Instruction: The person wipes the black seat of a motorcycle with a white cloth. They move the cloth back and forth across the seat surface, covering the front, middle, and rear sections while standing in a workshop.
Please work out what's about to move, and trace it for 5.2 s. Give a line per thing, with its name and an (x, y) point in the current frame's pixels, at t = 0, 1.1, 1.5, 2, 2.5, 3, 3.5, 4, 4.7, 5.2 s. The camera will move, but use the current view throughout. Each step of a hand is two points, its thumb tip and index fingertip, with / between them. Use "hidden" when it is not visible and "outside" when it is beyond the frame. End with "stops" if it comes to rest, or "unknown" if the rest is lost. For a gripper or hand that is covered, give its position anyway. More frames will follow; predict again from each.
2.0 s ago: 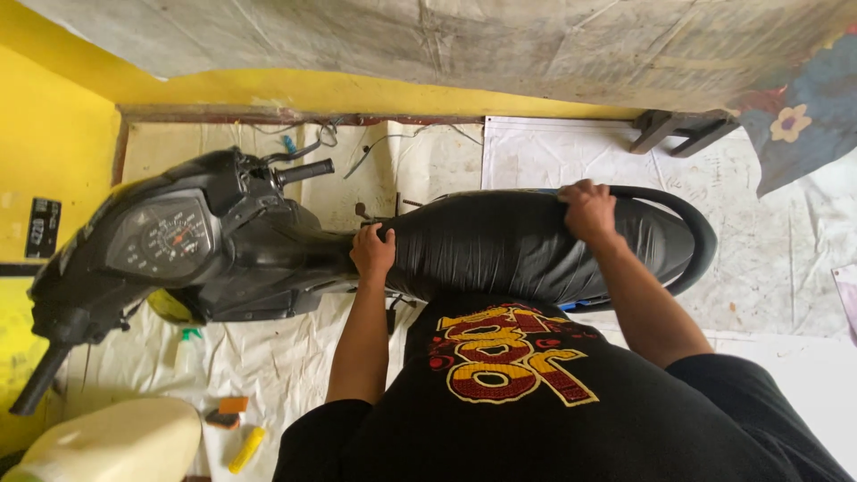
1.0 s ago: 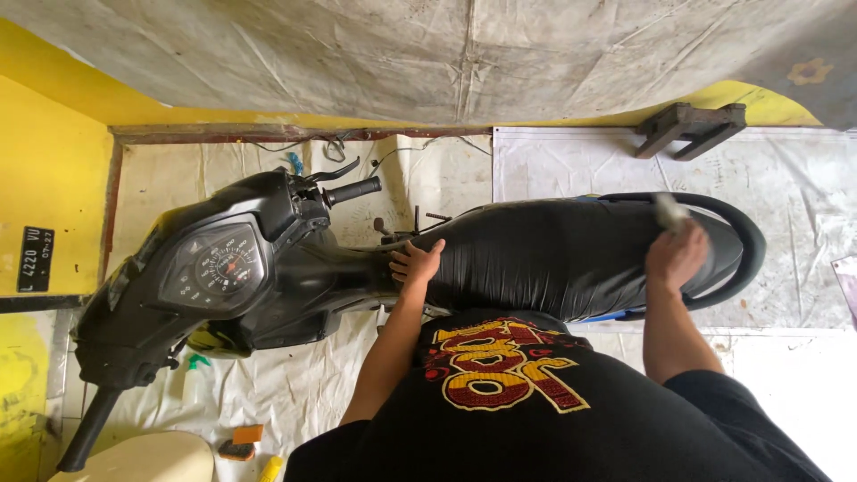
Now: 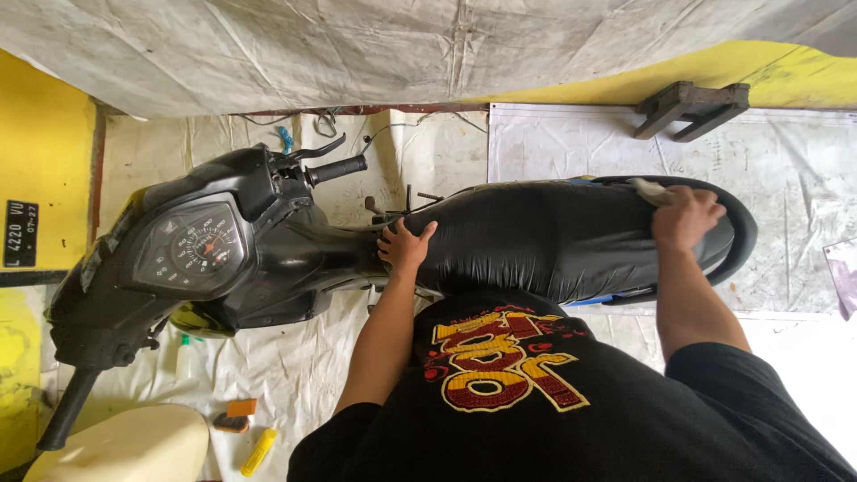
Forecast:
white cloth: (656, 193) (528, 231) (631, 179) (608, 189) (581, 209) (570, 209) (614, 196) (660, 202) (708, 192) (583, 201)
left hand: (433, 225)/(399, 220) (491, 249)/(426, 215) (491, 250)/(427, 216) (484, 243)/(430, 224) (488, 248)/(432, 225) (481, 238)/(418, 218) (483, 244)/(424, 217) (476, 242)/(430, 208) (465, 232)/(441, 212) (471, 232)/(431, 210)
right hand: (664, 203)/(660, 190) (544, 238)/(531, 229) (636, 184)/(630, 174) (620, 201)/(612, 190) (600, 223)/(586, 216) (577, 234)/(570, 221) (591, 214)/(585, 204) (671, 215)/(671, 205) (700, 209)/(709, 197) (597, 218)/(595, 206)

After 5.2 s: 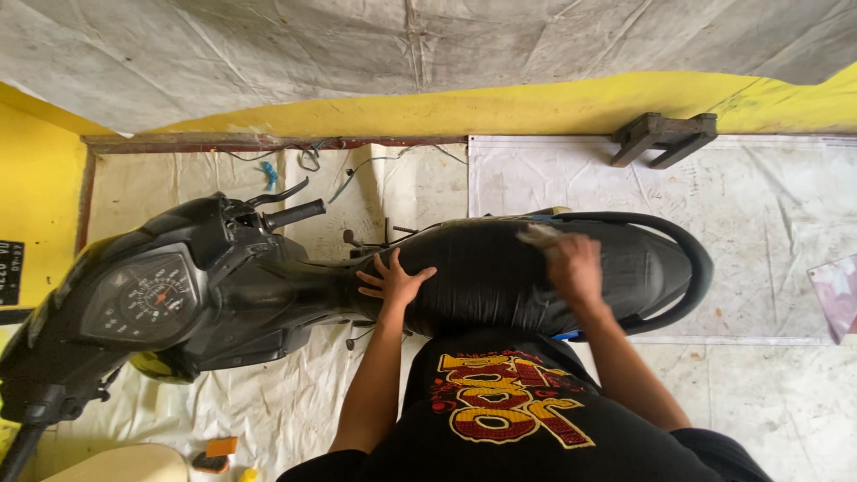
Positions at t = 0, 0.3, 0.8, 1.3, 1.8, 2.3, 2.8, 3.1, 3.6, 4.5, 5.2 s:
white cloth: (540, 237) (632, 213) (552, 236) (533, 243) (633, 238) (541, 253) (538, 218) (604, 207) (456, 224) (487, 256) (492, 277)
left hand: (435, 268)/(396, 247) (436, 269)/(397, 248) (438, 270)/(397, 249) (438, 269)/(398, 248) (437, 269)/(399, 246) (432, 268)/(400, 243) (425, 268)/(399, 245) (417, 264)/(402, 241) (409, 257)/(406, 240) (411, 260)/(405, 244) (414, 267)/(398, 242)
right hand: (555, 254)/(552, 243) (630, 225)/(630, 213) (565, 254)/(555, 243) (527, 274)/(519, 260) (623, 257)/(631, 229) (554, 265)/(545, 252) (540, 245)/(535, 229) (605, 226)/(597, 199) (468, 250)/(454, 239) (502, 278)/(482, 264) (509, 299)/(497, 287)

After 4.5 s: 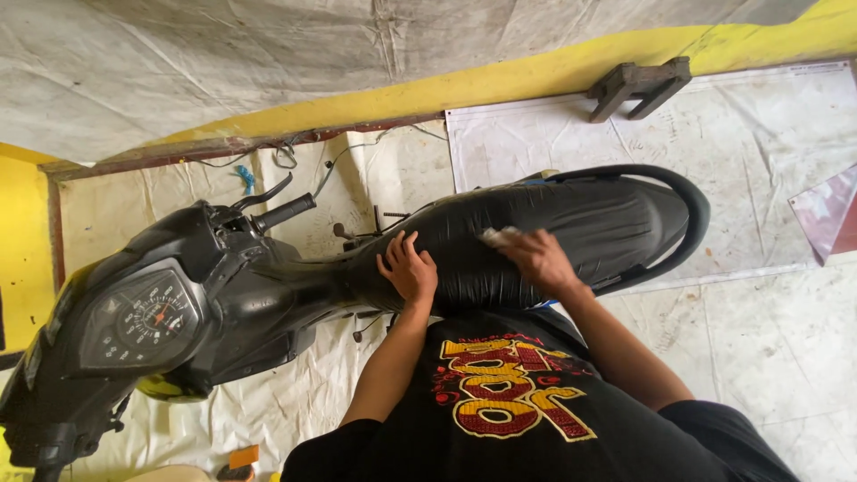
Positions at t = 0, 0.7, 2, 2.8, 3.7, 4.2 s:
white cloth: (499, 238) (508, 259) (497, 269) (512, 235) (548, 236) (569, 191)
left hand: (421, 251)/(412, 235) (423, 257)/(404, 234) (434, 265)/(414, 236) (500, 237)/(499, 225) (418, 263)/(360, 268) (405, 235)/(376, 248)
right hand: (518, 259)/(496, 247) (529, 280)/(515, 269) (492, 287)/(475, 279) (525, 276)/(524, 237) (574, 244)/(555, 226) (577, 207)/(574, 190)

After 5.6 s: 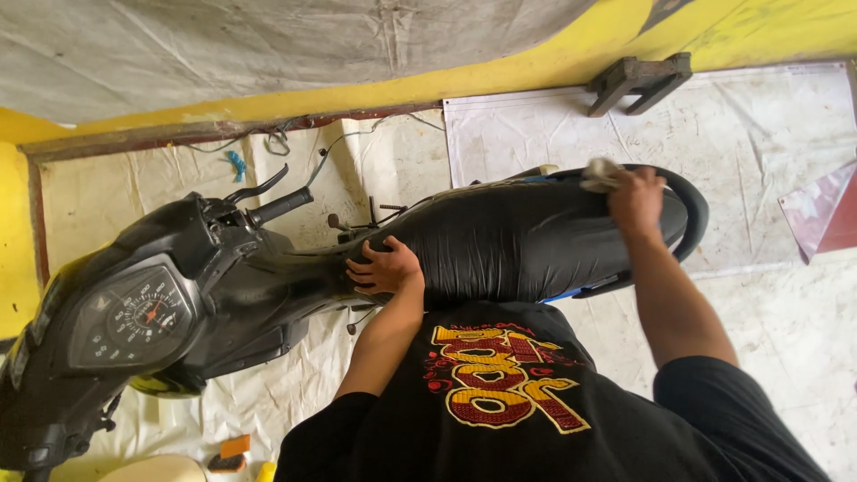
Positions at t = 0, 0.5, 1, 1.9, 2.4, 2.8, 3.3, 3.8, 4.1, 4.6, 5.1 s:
white cloth: (603, 175) (572, 205) (637, 182) (619, 171) (583, 154) (445, 196) (548, 162) (612, 182) (515, 232) (606, 190) (607, 186)
left hand: (386, 238)/(366, 244) (387, 238)/(366, 244) (402, 243)/(371, 234) (376, 236)/(363, 241) (377, 235)/(370, 236) (375, 239)/(371, 240) (376, 240)/(372, 240) (372, 238)/(370, 241) (377, 237)/(373, 242) (402, 248)/(365, 252) (412, 237)/(398, 232)
right hand: (623, 183)/(616, 175) (576, 232)/(572, 216) (650, 195)/(643, 180) (622, 179)/(628, 165) (581, 159)/(593, 152) (436, 204)/(427, 191) (556, 166)/(563, 161) (596, 211)/(584, 189) (527, 245)/(510, 228) (601, 216)/(606, 195) (621, 207)/(620, 191)

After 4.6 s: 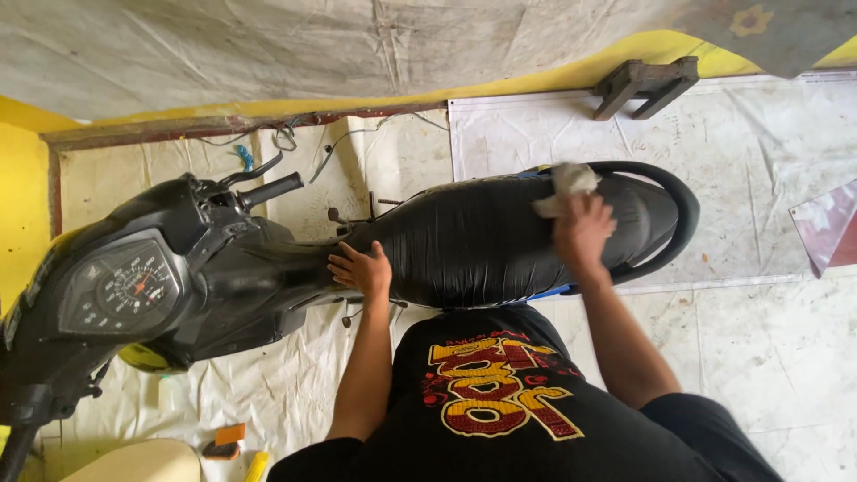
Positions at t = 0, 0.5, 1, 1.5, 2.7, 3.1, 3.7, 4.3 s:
white cloth: (568, 189) (569, 186) (504, 172) (450, 201) (603, 184) (522, 221) (593, 188) (616, 183)
left hand: (375, 240)/(340, 242) (383, 228)/(371, 224) (369, 228)/(362, 229) (364, 233)/(357, 233) (372, 233)/(356, 228) (380, 238)/(361, 229) stops
right hand: (563, 215)/(568, 194) (582, 206)/(581, 191) (507, 205)/(497, 181) (478, 227)/(454, 219) (621, 213)/(606, 198) (514, 250)/(503, 237) (579, 222)/(580, 205) (636, 205)/(630, 193)

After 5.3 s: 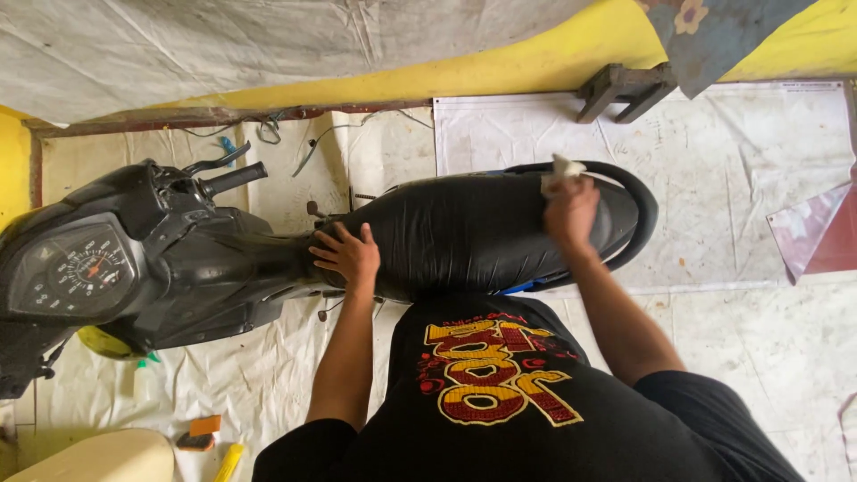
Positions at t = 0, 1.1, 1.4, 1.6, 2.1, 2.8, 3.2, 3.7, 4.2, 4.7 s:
white cloth: (562, 175) (376, 216) (444, 201) (446, 198) (402, 200) (462, 228) (477, 213) (428, 201) (380, 220) (449, 216)
left hand: (367, 226)/(339, 221) (373, 250)/(377, 234) (461, 226)/(467, 208) (474, 218)/(454, 187) (412, 216)/(405, 200) (458, 259)/(466, 239) (495, 232)/(496, 216) (422, 202)/(405, 188) (388, 229)/(355, 222) (455, 230)/(441, 212)
right hand: (557, 196)/(552, 186) (599, 180)/(613, 173) (596, 180)/(610, 176) (600, 183)/(613, 187) (609, 170)/(619, 168) (614, 169)/(623, 164) (612, 168)/(622, 165) (613, 165)/(624, 160) (609, 164)/(624, 159) (614, 166)/(631, 161)

